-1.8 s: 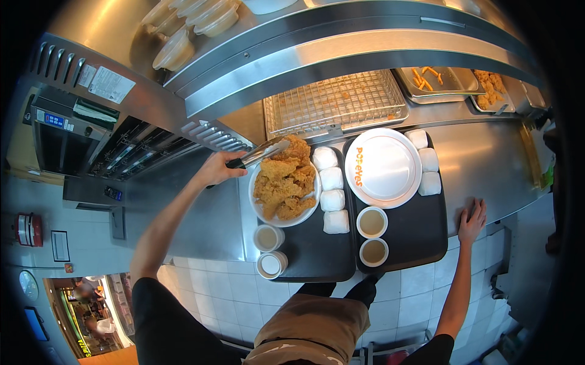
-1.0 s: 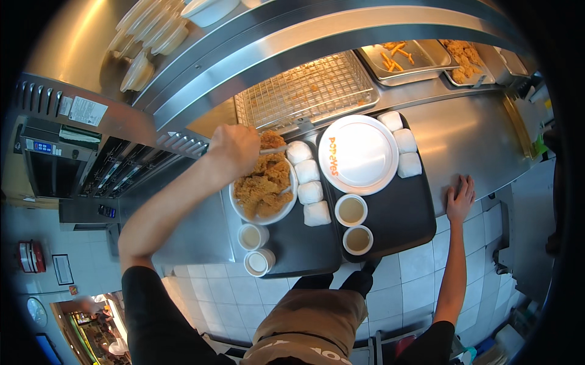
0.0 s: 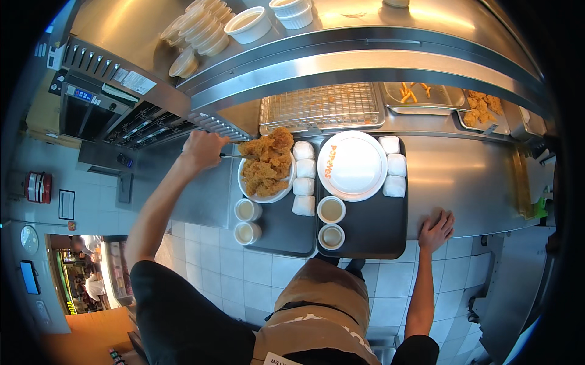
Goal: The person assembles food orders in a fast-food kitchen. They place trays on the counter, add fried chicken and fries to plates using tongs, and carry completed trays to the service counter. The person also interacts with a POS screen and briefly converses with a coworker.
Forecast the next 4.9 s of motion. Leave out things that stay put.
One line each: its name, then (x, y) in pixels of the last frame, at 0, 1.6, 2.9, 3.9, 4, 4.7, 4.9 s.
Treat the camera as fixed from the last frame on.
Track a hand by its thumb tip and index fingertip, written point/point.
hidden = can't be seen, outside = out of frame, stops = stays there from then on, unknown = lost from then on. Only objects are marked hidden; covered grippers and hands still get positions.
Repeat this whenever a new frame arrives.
metal tongs with dark handle: (236, 151) (271, 157) (242, 193) (224, 186) (223, 185) (246, 181) (241, 180)
large fried chicken piece: (278, 141) (279, 139) (255, 161) stops
left hand: (216, 157)/(222, 144) (260, 174)/(245, 146) (239, 206)/(245, 199) (215, 199)/(225, 182) (215, 199)/(225, 182) (240, 207)/(228, 181) (232, 209)/(222, 183)
right hand: (431, 218)/(445, 211) (433, 221)/(445, 213) (444, 214)/(451, 203) stops

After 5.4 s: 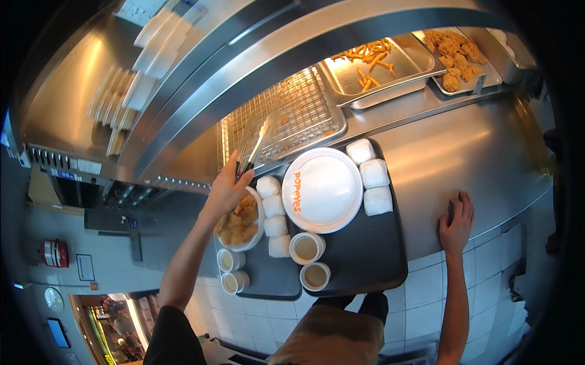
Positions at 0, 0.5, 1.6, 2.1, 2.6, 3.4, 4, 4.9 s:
metal tongs with dark handle: (253, 146) hidden (283, 213) hidden hidden hidden (250, 118) hidden
fried chicken wing: hidden hidden hidden hidden hidden hidden (271, 86) (307, 182)
left hand: (251, 172)/(235, 151) (270, 86)/(265, 64) (273, 214)/(283, 223) (245, 100)/(229, 83) (231, 86)/(225, 78) (272, 78)/(263, 68) (244, 149)/(236, 117) (240, 106)/(233, 110)

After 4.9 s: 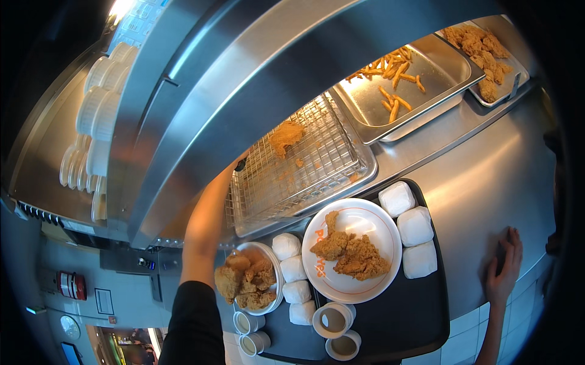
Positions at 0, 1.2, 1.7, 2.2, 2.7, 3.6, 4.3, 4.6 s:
metal tongs with dark handle: hidden (253, 162) (258, 137) (261, 120) hidden hidden hidden hidden
craggy fried chicken piece: hidden hidden hidden hidden hidden hidden (289, 102) (317, 149)
left hand: (249, 146)/(241, 152) (238, 196)/(235, 156) (273, 93)/(267, 78) (243, 131)/(238, 110) (277, 95)/(267, 83) (247, 89)/(244, 86) (214, 112)/(219, 110) (246, 98)/(240, 85)
right hand: (501, 260)/(505, 241) (499, 258)/(503, 242) (499, 265)/(503, 249) (499, 264)/(504, 247) (500, 267)/(504, 249) stops

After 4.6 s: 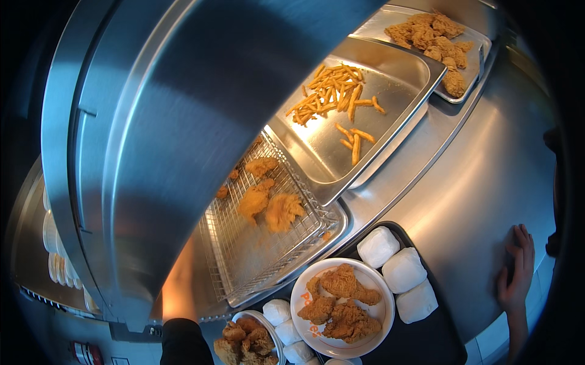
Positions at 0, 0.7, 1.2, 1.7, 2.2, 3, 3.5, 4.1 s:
metal tongs with dark handle: hidden hidden (204, 226) (212, 290) (281, 362) (227, 258) (251, 284) (292, 320)
rounded fried chicken piece: hidden hidden (235, 174) (252, 227) (310, 325) (317, 328) stops
broad fried chicken piece: (255, 201) (255, 201) (255, 201) (255, 201) (255, 201) (255, 201) (281, 236) (333, 301)
left hand: (211, 166)/(203, 153) (185, 188)/(188, 190) (193, 238)/(205, 229) (209, 321)/(198, 286) outside (223, 280)/(202, 250) (227, 216)/(221, 200) (261, 344)/(270, 323)
right hand: (512, 269)/(513, 250) (513, 266)/(513, 247) (509, 256)/(510, 239) (506, 252)/(508, 236) (506, 252)/(508, 237) (507, 253)/(509, 236) stops

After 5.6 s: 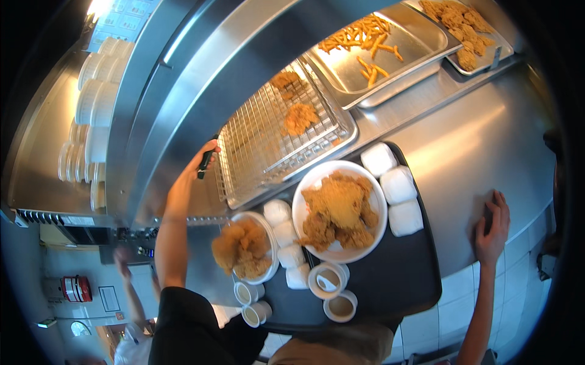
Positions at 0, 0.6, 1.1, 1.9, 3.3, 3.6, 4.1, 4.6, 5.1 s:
metal tongs with dark handle: (207, 157) (281, 265) (306, 273) (324, 277) (503, 198) hidden hidden hidden hidden
crispy fried chicken piece: hidden (293, 229) (318, 247) (333, 245) hidden hidden hidden hidden hidden
left hand: (215, 141)/(217, 140) (276, 302)/(267, 271) (302, 304)/(291, 274) (330, 302)/(308, 278) (498, 292)/(487, 241) (492, 289)/(485, 264) (445, 319)/(437, 314) (425, 341)/(424, 338) outside
right hand: (488, 220)/(491, 204) (484, 211)/(488, 198) (481, 210)/(486, 197) (481, 209)/(486, 196) (496, 264)/(507, 232) unknown

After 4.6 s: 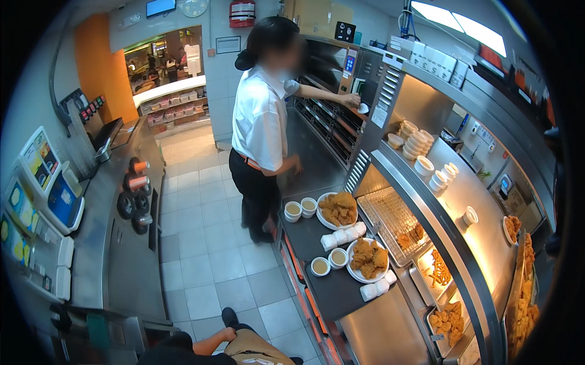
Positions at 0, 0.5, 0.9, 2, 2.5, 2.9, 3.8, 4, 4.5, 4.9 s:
left hand: (236, 337)/(234, 337) (171, 263)/(173, 263) (168, 190)/(172, 190) (158, 125)/(158, 125) (162, 124)/(164, 128) (161, 114)/(163, 119) (163, 113)/(165, 119) (163, 114)/(164, 119) (158, 112)/(158, 116) (156, 113)/(157, 117)
right hand: outside (256, 301)/(258, 298) (181, 202)/(178, 199) (159, 95)/(157, 92) (174, 115)/(175, 118) (170, 111)/(171, 115) (168, 122)/(168, 125) (167, 125)/(167, 128) stops

